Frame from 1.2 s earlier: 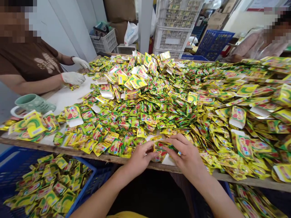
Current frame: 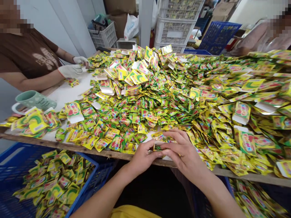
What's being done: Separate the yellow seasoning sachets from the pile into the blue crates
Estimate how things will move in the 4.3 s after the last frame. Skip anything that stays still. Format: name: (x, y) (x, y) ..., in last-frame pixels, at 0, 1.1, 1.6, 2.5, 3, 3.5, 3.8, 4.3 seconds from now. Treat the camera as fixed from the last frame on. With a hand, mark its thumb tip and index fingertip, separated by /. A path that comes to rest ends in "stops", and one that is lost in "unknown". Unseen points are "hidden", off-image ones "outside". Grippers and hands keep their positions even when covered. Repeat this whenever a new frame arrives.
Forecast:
yellow watermelon-print carton: (157, 151) (158, 149) (157, 149) (121, 155) hidden hidden hidden hidden
yellow watermelon-print carton: (134, 90) (134, 90) (134, 90) (134, 90) (134, 90) (128, 89) (131, 86) (132, 138)
small bunch of yellow-green sachets: hidden hidden hidden (157, 138) (142, 141) (133, 134) (148, 138) (161, 140)
left hand: (164, 153)/(165, 147) (158, 143)/(161, 139) (159, 149)/(163, 141) (122, 147)/(126, 143) (122, 144)/(124, 146) (124, 99)/(127, 96) (128, 91)/(129, 87) (127, 127)/(137, 120)
right hand: (161, 149)/(158, 149) (164, 143)/(163, 140) (165, 146)/(162, 142) (159, 138)/(159, 130) (146, 140)/(143, 143) (134, 139)/(134, 142) (148, 144)/(145, 140) (161, 146)/(160, 136)

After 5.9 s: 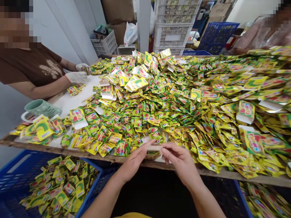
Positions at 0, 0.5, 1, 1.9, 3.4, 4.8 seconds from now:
yellow watermelon-print carton: (153, 153) (152, 151) (152, 150) (73, 184) hidden hidden
small bunch of yellow-green sachets: hidden hidden hidden (171, 140) (169, 147) (161, 146)
left hand: (151, 151)/(157, 144) (149, 143)/(150, 138) (151, 145)/(155, 143) (80, 184)/(82, 180) unknown
right hand: (162, 150)/(158, 147) (155, 144)/(150, 139) (156, 146)/(155, 142) (167, 139)/(169, 134) (168, 146)/(167, 144) (170, 145)/(167, 149)

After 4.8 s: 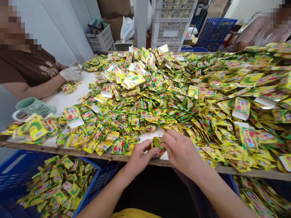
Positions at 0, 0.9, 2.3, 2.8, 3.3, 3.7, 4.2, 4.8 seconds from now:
yellow watermelon-print carton: (155, 152) (157, 152) (156, 149) (156, 149) (135, 147) hidden hidden hidden
small bunch of yellow-green sachets: hidden hidden hidden hidden (171, 144) (164, 142) (143, 143) (147, 146)
left hand: (160, 149)/(160, 149) (157, 150)/(162, 144) (154, 139)/(155, 135) (156, 146)/(159, 143) (134, 144)/(136, 139) (78, 168)/(76, 172) (137, 145)/(134, 149) (144, 145)/(141, 148)
right hand: (167, 142)/(164, 147) (161, 144)/(159, 147) (160, 138)/(157, 138) (161, 145)/(160, 142) (173, 142)/(172, 140) (163, 142)/(165, 139) (142, 142)/(147, 138) (145, 140)/(144, 141)

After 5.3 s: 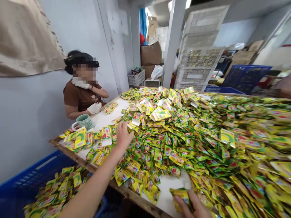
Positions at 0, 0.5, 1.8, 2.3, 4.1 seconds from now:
yellow watermelon-print carton: hidden (132, 124) (171, 193) (171, 201) hidden
small bunch of yellow-green sachets: (181, 198) hidden (167, 198) hidden hidden
left hand: (135, 132)/(135, 127) (135, 126)/(134, 127) (183, 211)/(184, 198) (173, 193)/(174, 184) unknown

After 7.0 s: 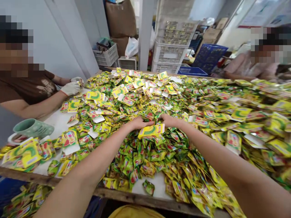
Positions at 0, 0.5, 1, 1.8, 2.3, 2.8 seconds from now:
heap of yellow-green sachets: (151, 142) (160, 138) (155, 119) (178, 129) (192, 142) (188, 152)
left hand: (154, 124)/(152, 121) (149, 127)/(151, 124) (154, 104)/(147, 103) (180, 128)/(176, 123) (182, 130)/(177, 130) (183, 143)/(179, 132)
right hand: (161, 126)/(157, 122) (180, 131)/(175, 122) (158, 107)/(161, 106) (180, 138)/(177, 127) (219, 170)/(234, 162) (209, 167)/(211, 167)

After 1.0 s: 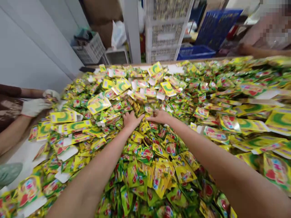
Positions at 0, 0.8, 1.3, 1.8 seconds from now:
heap of yellow-green sachets: (146, 136) (175, 174) (202, 205) (194, 202)
left hand: (143, 114)/(135, 112) (179, 172)/(173, 153) (183, 180)/(176, 165) (186, 195)/(179, 161)
right hand: (149, 117)/(154, 112) (180, 185)/(176, 156) outside (228, 216)/(231, 212)

